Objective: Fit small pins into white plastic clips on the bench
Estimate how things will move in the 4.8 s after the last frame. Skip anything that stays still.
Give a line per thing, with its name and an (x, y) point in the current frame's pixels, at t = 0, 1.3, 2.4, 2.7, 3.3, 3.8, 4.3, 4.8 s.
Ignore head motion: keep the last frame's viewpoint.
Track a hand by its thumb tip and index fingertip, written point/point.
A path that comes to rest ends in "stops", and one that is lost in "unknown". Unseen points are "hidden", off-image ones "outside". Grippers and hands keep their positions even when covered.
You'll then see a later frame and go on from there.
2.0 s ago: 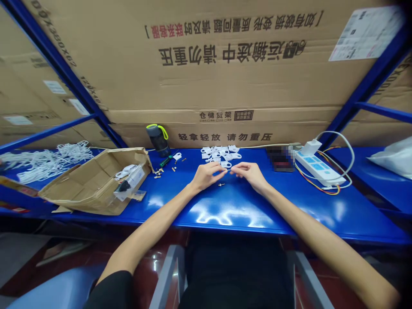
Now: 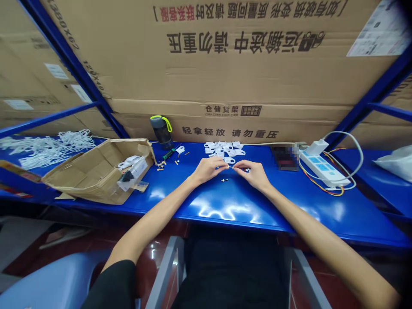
small white plastic clip: (232, 167) hidden (227, 173) stops
left hand: (228, 168)/(229, 167) (225, 173)/(224, 173) (226, 173)/(225, 174) (224, 171)/(224, 172) (213, 164)/(213, 164) (212, 166)/(210, 165) stops
right hand: (233, 168)/(233, 169) (227, 180)/(226, 180) (250, 162)/(247, 162) (234, 177)/(231, 175) (230, 176)/(230, 177) (252, 161)/(249, 163) (242, 167)/(241, 169) (246, 167)/(245, 168)

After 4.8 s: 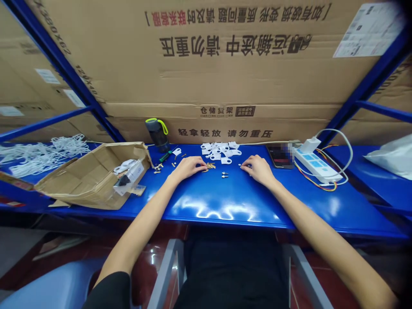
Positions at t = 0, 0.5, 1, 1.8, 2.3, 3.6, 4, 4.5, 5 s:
small brass pin: hidden (211, 163) (224, 166) (217, 173) (217, 172) (228, 164) (229, 165) (230, 162) (230, 161)
small white plastic clip: (239, 165) (235, 164) (227, 167) (234, 163) (232, 163) (231, 164) (231, 166) (233, 162) (233, 161)
left hand: (208, 167)/(207, 169) (212, 165)/(211, 166) (223, 168)/(223, 169) (215, 170)/(216, 168) (216, 171)/(215, 172) (228, 166)/(228, 166) (229, 167)/(229, 167) (230, 163)/(231, 165) (232, 162)/(231, 164)
right hand: (242, 166)/(242, 168) (235, 165)/(234, 167) (226, 170)/(228, 170) (233, 163)/(236, 165) (232, 165)/(231, 164) (233, 164)/(232, 163) (232, 167)/(231, 166) (234, 162)/(234, 163) (234, 163)/(236, 162)

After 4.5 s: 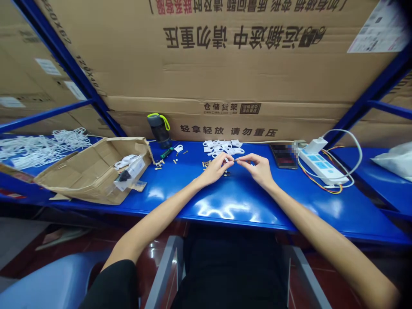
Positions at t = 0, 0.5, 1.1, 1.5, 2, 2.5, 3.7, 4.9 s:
small brass pin: (233, 160) (234, 159) (234, 160) (234, 161) (233, 163) (233, 164) (233, 161) (227, 168)
small white plastic clip: (236, 160) (236, 159) (236, 160) (235, 161) (236, 163) (235, 164) (236, 161) (230, 167)
right hand: (237, 161)/(237, 161) (237, 161)/(240, 161) (238, 161)/(239, 158) (238, 162)/(237, 162) (239, 166)/(235, 166) (237, 168)/(235, 168) (238, 164)/(236, 163) (231, 166)/(229, 168)

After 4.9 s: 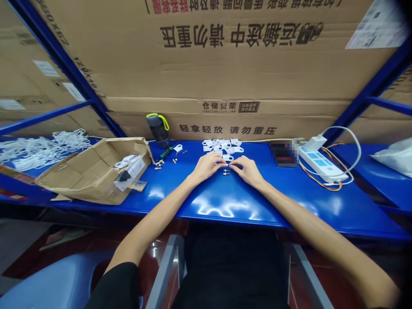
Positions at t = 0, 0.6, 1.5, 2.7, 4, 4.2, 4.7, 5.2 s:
small brass pin: hidden hidden (213, 162) (221, 159) (230, 160) stops
left hand: (226, 165)/(226, 165) (224, 167)/(224, 168) (215, 164)/(215, 163) (223, 160)/(223, 162) (230, 160)/(227, 162) stops
right hand: (230, 165)/(228, 167) (247, 156)/(246, 158) (242, 162)/(241, 163) (237, 160)/(237, 162) (235, 162)/(235, 163) stops

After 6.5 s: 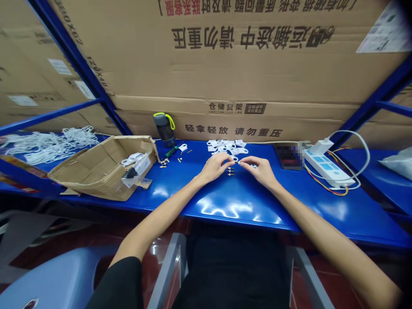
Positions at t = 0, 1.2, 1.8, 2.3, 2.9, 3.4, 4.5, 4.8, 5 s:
small white plastic clip: (238, 162) (238, 163) (236, 164) (235, 164) (230, 166) stops
left hand: (235, 163)/(233, 165) (235, 164)/(234, 165) (234, 165)/(234, 165) (232, 164)/(231, 164) (228, 165)/(229, 166) (226, 168)/(227, 163) (224, 201)/(226, 188) stops
right hand: (240, 163)/(239, 164) (239, 163)/(238, 164) (236, 164)/(235, 166) (237, 164)/(235, 165) (234, 166)/(233, 167) (240, 169)/(236, 166) (249, 206)/(243, 192) (249, 205)/(243, 192) unknown

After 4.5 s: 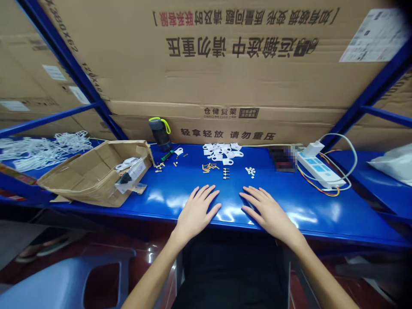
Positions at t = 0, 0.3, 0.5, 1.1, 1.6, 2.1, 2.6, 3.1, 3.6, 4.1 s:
left hand: (220, 205)/(221, 192) (219, 205)/(220, 192) (220, 206)/(220, 193) (225, 199)/(224, 186) (226, 201)/(225, 189) (228, 197)/(228, 187) (228, 197)/(227, 187) (216, 155)/(213, 160) (215, 167)/(214, 165) (217, 166)/(217, 168)

